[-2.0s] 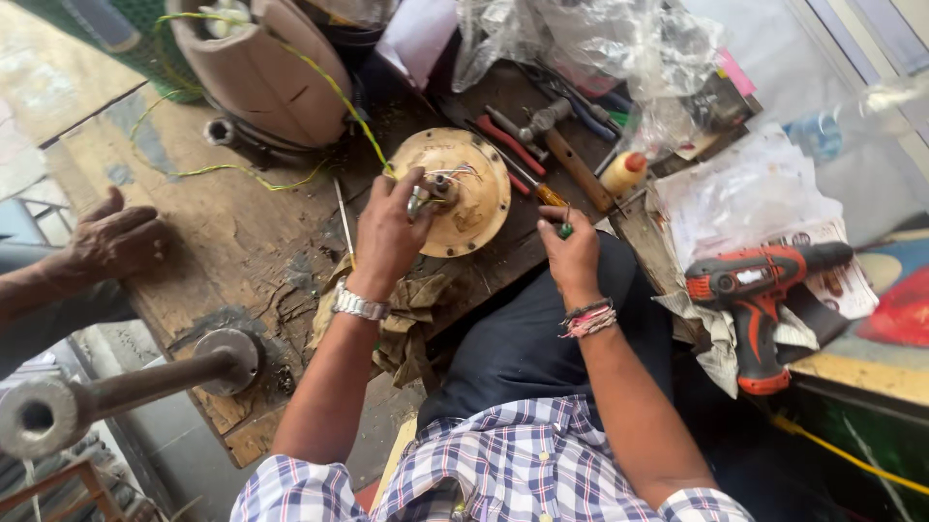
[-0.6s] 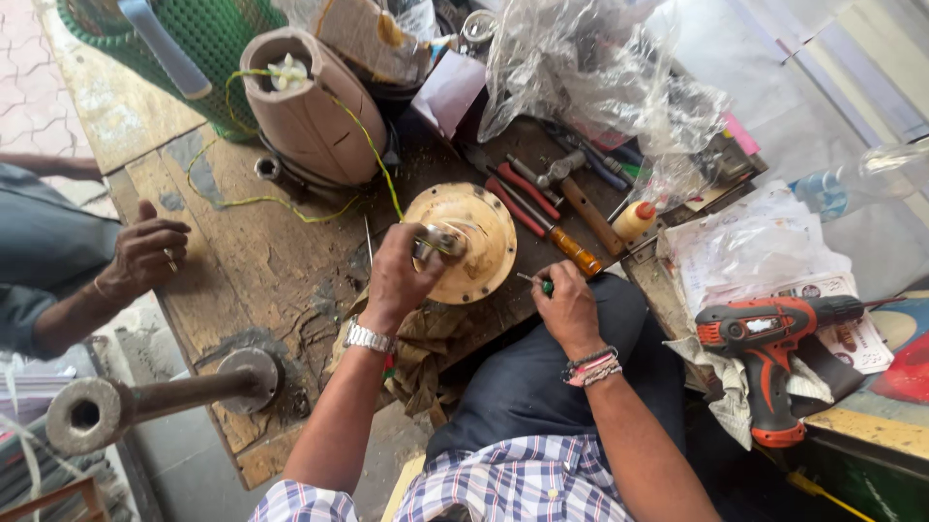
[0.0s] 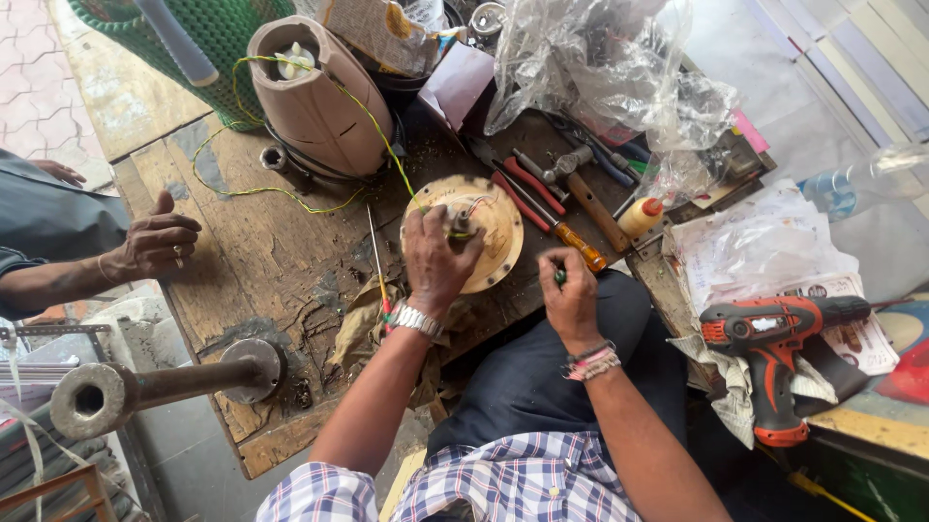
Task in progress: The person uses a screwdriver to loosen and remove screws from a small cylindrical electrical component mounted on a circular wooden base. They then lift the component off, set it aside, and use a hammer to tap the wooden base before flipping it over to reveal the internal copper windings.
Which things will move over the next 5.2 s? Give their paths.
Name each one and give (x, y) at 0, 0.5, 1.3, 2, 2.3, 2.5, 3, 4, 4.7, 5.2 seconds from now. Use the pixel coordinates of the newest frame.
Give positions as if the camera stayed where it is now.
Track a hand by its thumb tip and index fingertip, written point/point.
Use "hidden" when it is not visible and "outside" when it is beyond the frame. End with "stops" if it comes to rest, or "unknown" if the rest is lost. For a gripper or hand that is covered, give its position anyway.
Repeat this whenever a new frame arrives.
small white capacitor with connector and wire: (457, 228) (441, 198) (383, 200) (447, 248) (448, 247) (449, 248) (448, 249) (433, 257) stops
small green screwdriver: (559, 276) (487, 277) (507, 276) (505, 283) (497, 285) (501, 282) (495, 281) (534, 267) (508, 263) (499, 270)
left hand: (482, 231)/(445, 208) (470, 191)/(432, 171) (363, 198)/(376, 189) (433, 246)/(445, 237) (433, 245)/(445, 236) (433, 246)/(445, 236) (435, 247)/(444, 237) (455, 267)/(437, 242) (468, 269)/(441, 239) (472, 271)/(439, 236)
right hand: (538, 256)/(544, 257) (484, 273)/(492, 262) (479, 273)/(479, 269) (474, 273)/(473, 265) (468, 271)/(465, 261) (471, 266)/(468, 256) (465, 264)/(464, 252) (516, 268)/(540, 259) (505, 268)/(518, 237) (490, 275)/(504, 240)

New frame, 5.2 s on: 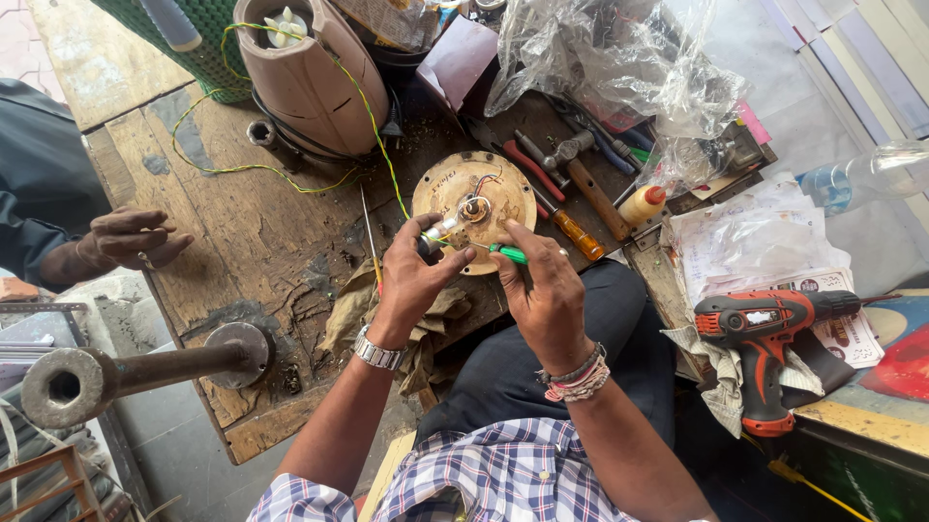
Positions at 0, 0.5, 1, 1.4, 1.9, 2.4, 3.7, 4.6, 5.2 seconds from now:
small white capacitor with connector and wire: (438, 238) (437, 236) (439, 232) (439, 234) (437, 236) (437, 248) (291, 248) stops
small green screwdriver: (504, 252) (496, 256) (499, 254) (495, 249) (492, 249) (503, 262) (537, 289) (545, 285) (544, 284)
left hand: (472, 253)/(438, 217) (468, 248)/(435, 217) (470, 249)/(433, 215) (473, 248)/(437, 214) (473, 250)/(437, 215) (465, 265)/(431, 231) (355, 236)/(358, 249) (482, 210)/(475, 191) (463, 210)/(461, 184)
right hand: (494, 257)/(510, 222) (496, 267)/(493, 243) (495, 262)/(494, 229) (482, 255)/(495, 210) (487, 259)/(485, 220) (498, 268)/(510, 234) (537, 282)/(543, 264) (545, 276)/(551, 253) (543, 273)/(548, 251)

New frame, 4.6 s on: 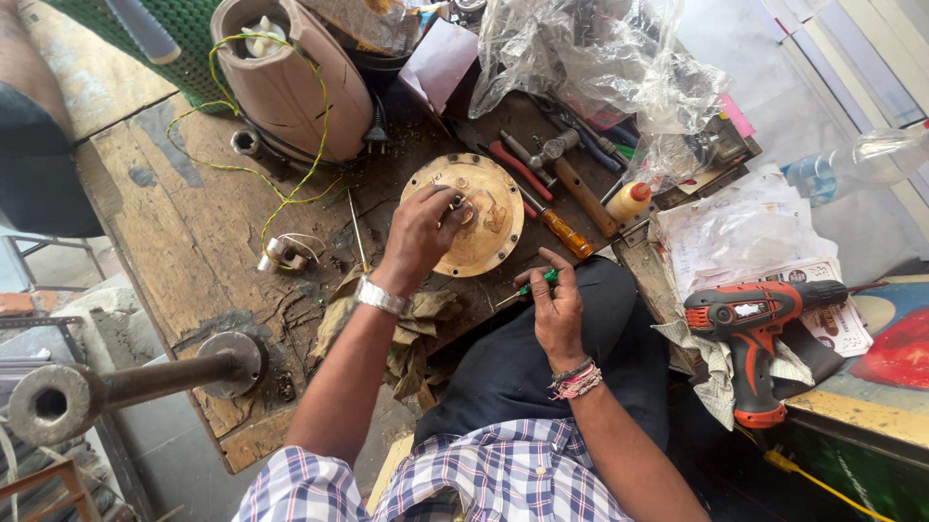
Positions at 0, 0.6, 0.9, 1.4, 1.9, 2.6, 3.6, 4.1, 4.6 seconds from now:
left hand: (467, 211)/(460, 193) (449, 213)/(446, 186) (457, 237)/(451, 228) (440, 181)/(439, 188) (458, 235)/(447, 236) (452, 230)/(464, 220) (445, 178)/(443, 179) (409, 186)/(408, 182) (469, 242)/(464, 237)

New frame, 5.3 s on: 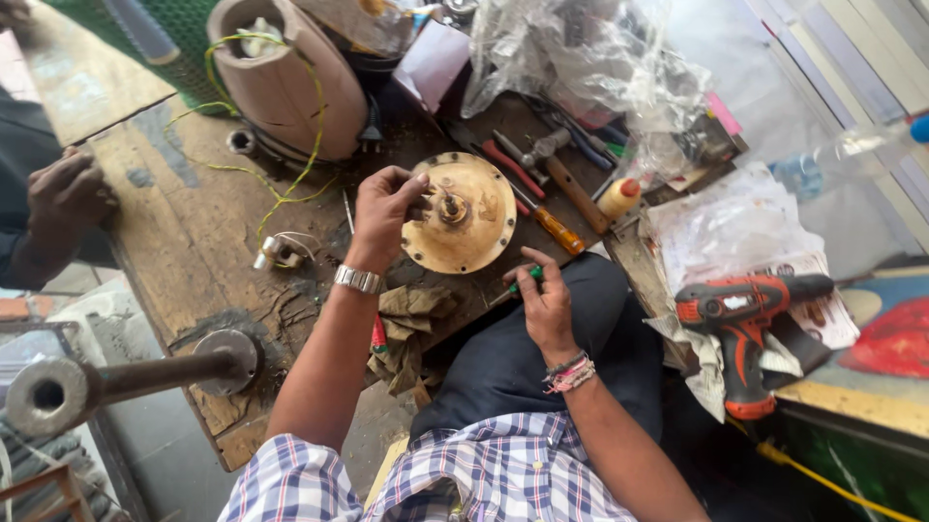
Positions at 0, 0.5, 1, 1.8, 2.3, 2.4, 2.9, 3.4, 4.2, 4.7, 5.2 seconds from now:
small green screwdriver: (524, 280) (515, 287) (486, 286) (477, 281) (567, 253) (565, 240) (560, 226) (559, 226) (562, 227) (560, 225) (549, 217)
long screwdriver with red and green handle: (366, 287) (366, 287) (366, 287) (366, 287) (340, 256) (317, 289) (292, 270) (291, 254) (299, 248) (302, 243) (283, 218)
left hand: (425, 171)/(424, 180) (428, 208)/(443, 186) (431, 185)/(428, 208) (369, 250)/(344, 232) (343, 253)/(342, 230) (349, 261)/(349, 250) (357, 243)/(360, 235) (352, 248)/(361, 235) (370, 240)/(372, 229) (373, 233)/(368, 233) (368, 231)/(367, 227)
right hand: (518, 271)/(520, 251) (510, 274)/(514, 257) (493, 298)/(489, 285) (488, 279)/(487, 270) (556, 248)/(562, 241) (564, 237)/(568, 234) (560, 219)/(558, 223) (559, 218)/(556, 220) (565, 220)/(561, 223) (567, 221)/(562, 219) (534, 221)/(538, 213)

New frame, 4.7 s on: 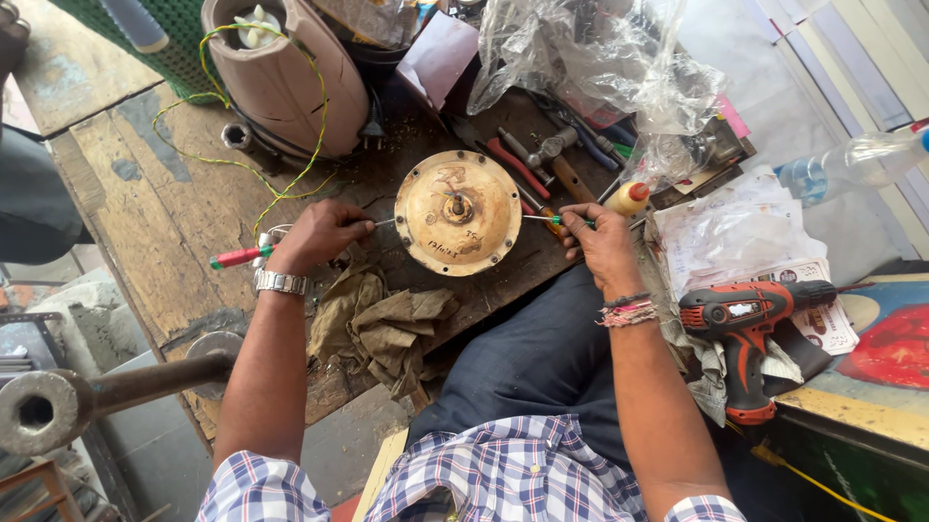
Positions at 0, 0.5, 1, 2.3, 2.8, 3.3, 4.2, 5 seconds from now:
small green screwdriver: (562, 220) (549, 213) (541, 216) (474, 295) stops
long screwdriver with red and green handle: (298, 244) (282, 217) (282, 219) (291, 227) stops
large screwdriver with amber handle: (552, 220) (552, 220) hidden (541, 217) (620, 271) (594, 276) (620, 269) (603, 247)
left hand: (370, 228)/(365, 228) (365, 226)/(364, 222) (373, 231)/(371, 228) (365, 214)/(366, 212) (367, 215)/(369, 207) (367, 214)/(368, 208) (369, 214)/(370, 207) (381, 235)/(382, 228)
right hand: (569, 217)/(564, 214) (535, 217)/(539, 208) (541, 224)/(541, 210) (546, 233)/(551, 207) (617, 281)/(623, 261) (588, 287)/(594, 271) (617, 281)/(619, 266) (574, 241)/(573, 231)

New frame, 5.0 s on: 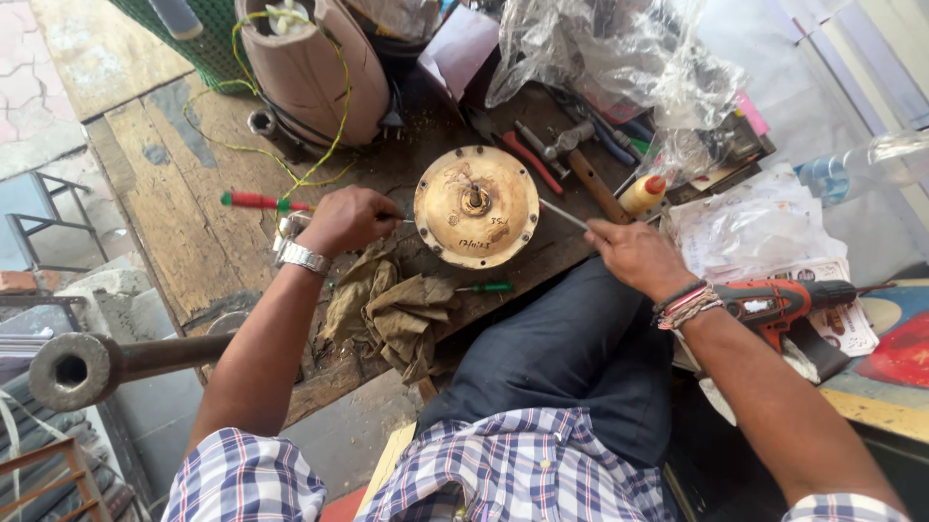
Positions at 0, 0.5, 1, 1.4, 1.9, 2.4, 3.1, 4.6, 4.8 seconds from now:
round cream fan motor housing: (476, 206) (476, 207) (479, 215) (483, 207) (483, 202) (483, 199) (483, 199) (462, 218) (467, 239)
long screwdriver with red and green handle: (312, 209) (304, 189) (316, 208) (315, 191) (317, 203) (313, 219) (451, 265) (517, 154) (517, 154)
large screwdriver with amber handle: (617, 241) (625, 248) (637, 254) (648, 230) (624, 237) (634, 248) (562, 212) stops
left hand: (396, 226)/(396, 218) (387, 197)/(383, 203) (399, 212)/(401, 205) (397, 212)/(404, 214) (406, 205)/(410, 204) (406, 209)/(410, 203) (397, 215)/(405, 209) (478, 234)/(456, 158) (479, 265)/(447, 156)
right hand: (587, 235)/(587, 225) (589, 252)/(589, 246) (600, 251)/(601, 235) (605, 233)/(612, 225) (598, 231)/(598, 222) (613, 244)/(616, 229) (467, 326)/(474, 273) (515, 195)/(508, 199) (516, 196)/(510, 206)

